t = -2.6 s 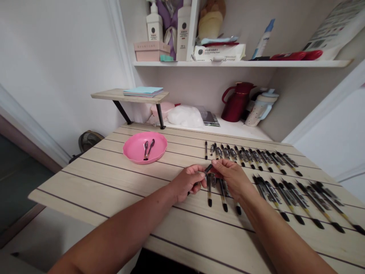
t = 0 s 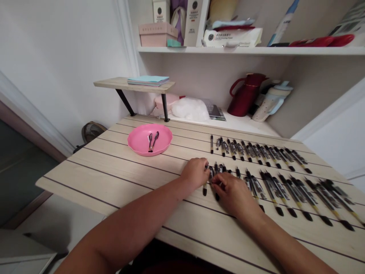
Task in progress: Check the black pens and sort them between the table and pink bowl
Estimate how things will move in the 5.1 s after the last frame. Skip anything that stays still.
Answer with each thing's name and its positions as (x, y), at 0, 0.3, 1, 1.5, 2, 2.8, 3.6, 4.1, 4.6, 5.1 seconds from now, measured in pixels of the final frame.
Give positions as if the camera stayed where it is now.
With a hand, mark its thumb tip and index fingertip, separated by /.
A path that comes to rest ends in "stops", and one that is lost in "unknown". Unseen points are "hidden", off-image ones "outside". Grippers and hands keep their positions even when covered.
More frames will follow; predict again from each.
black gel pen: (150, 142) (150, 142) (150, 142) (150, 142) (172, 152) (228, 178) (218, 169) (198, 155) stops
clear and black pen cap: (151, 137) (151, 137) (151, 137) (151, 137) (174, 146) (235, 170) (244, 156) hidden hidden hidden
left hand: (209, 171)/(210, 168) (210, 172)/(210, 168) (206, 168)/(207, 166) (179, 138)/(182, 137) (153, 141)/(152, 141) (233, 180)/(227, 181) (223, 168)/(225, 164) (204, 151)/(205, 148) stops
right hand: (217, 184)/(214, 186) (222, 184)/(219, 186) (258, 190)/(258, 191) (249, 221)/(246, 219) (243, 221)/(241, 220) (242, 160)/(230, 164) (247, 146)/(241, 148) (208, 138)/(209, 138) (204, 140)/(204, 140) (207, 129)/(206, 137)

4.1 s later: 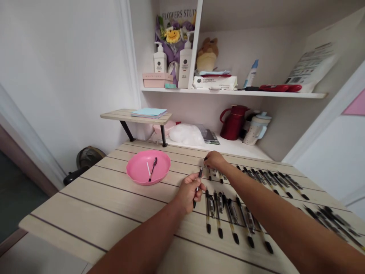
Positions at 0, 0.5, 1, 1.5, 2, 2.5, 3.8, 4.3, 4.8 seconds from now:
black gel pen: (198, 185) (196, 183) (197, 182) (197, 185) (197, 184) (197, 184) (194, 185) (192, 181) (196, 169)
left hand: (203, 180)/(204, 176) (200, 177)/(201, 175) (202, 178)/(202, 174) (202, 179)/(202, 175) (202, 179)/(200, 176) (201, 179)/(200, 177) (200, 177)/(200, 175) (195, 174)/(194, 171) (198, 166)/(197, 165)
right hand: (206, 165)/(207, 164) (203, 166)/(202, 166) (204, 156)/(204, 163) (199, 162)/(201, 168) (198, 165)/(200, 169) (198, 165)/(200, 170) (204, 170)/(206, 171) (215, 196)/(218, 204) (212, 225)/(209, 233)

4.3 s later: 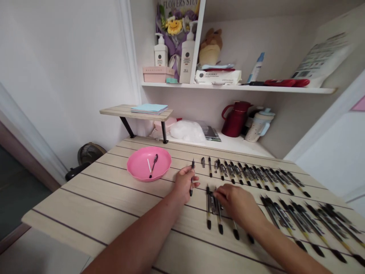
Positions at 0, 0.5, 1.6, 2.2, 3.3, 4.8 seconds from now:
black gel pen: (192, 177) (198, 166) (201, 167) stops
black gel pen: (153, 166) (153, 166) (153, 166) (153, 165) (229, 209) (192, 170)
clear and black pen cap: (156, 158) (156, 158) (156, 158) hidden (233, 196) (213, 155)
left hand: (196, 171)/(194, 168) (199, 163)/(197, 162) (200, 157)/(196, 155) (158, 161)/(155, 159) (230, 214)/(227, 217) (197, 165)/(197, 162)
right hand: (215, 193)/(218, 200) (212, 221)/(209, 228) (215, 221)/(215, 231) (214, 219)/(210, 226) (232, 196)/(229, 204) (207, 161)/(207, 156)

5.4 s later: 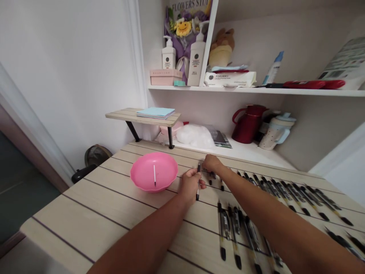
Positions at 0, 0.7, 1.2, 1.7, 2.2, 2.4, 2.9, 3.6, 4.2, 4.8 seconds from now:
black gel pen: (198, 181) (199, 185) (199, 184) (198, 184) (199, 175) (200, 175) (200, 174) (199, 175) (196, 174) (196, 174)
right hand: (204, 168)/(204, 167) (199, 162)/(205, 168) (200, 162)/(203, 167) (199, 163)/(203, 168) (202, 160)/(202, 163) (201, 159)/(202, 163) (205, 157)/(204, 158) (212, 157)/(213, 158) (210, 176)/(205, 174) (210, 174)/(205, 174)

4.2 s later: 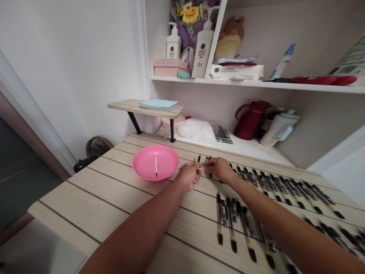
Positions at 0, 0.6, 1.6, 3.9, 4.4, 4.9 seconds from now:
black gel pen: (197, 166) (197, 166) (201, 162) (207, 162) stops
left hand: (199, 164)/(201, 167) (200, 165)/(201, 168) (202, 164)/(202, 162) (215, 272)/(212, 270) unknown
right hand: (211, 169)/(206, 167) (211, 167)/(206, 167) (258, 244)/(243, 238) (257, 234)/(246, 229) (351, 220)/(338, 212) outside

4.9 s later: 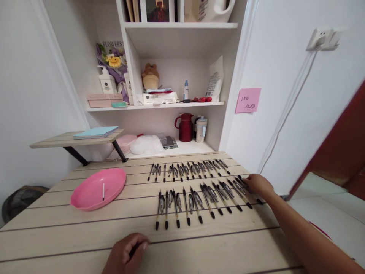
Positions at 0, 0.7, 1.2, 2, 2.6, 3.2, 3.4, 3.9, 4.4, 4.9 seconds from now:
black gel pen: (251, 191) (251, 191) (251, 191) (251, 191) (250, 190) (234, 191) (211, 191) (193, 209) (195, 205) (187, 170)
clear and black pen cap: hidden (243, 165) (223, 182) (213, 205) (218, 215) (206, 194) (200, 188) (187, 196) (188, 198) (182, 172)
right hand: (243, 179)/(247, 185) (242, 167)/(244, 171) (239, 174)/(235, 174) (253, 187)/(244, 184) (255, 187)/(251, 188) (230, 186)/(235, 193) (213, 194)/(217, 200) (210, 178)/(208, 176) (209, 185)/(205, 178) (198, 161)/(195, 160)

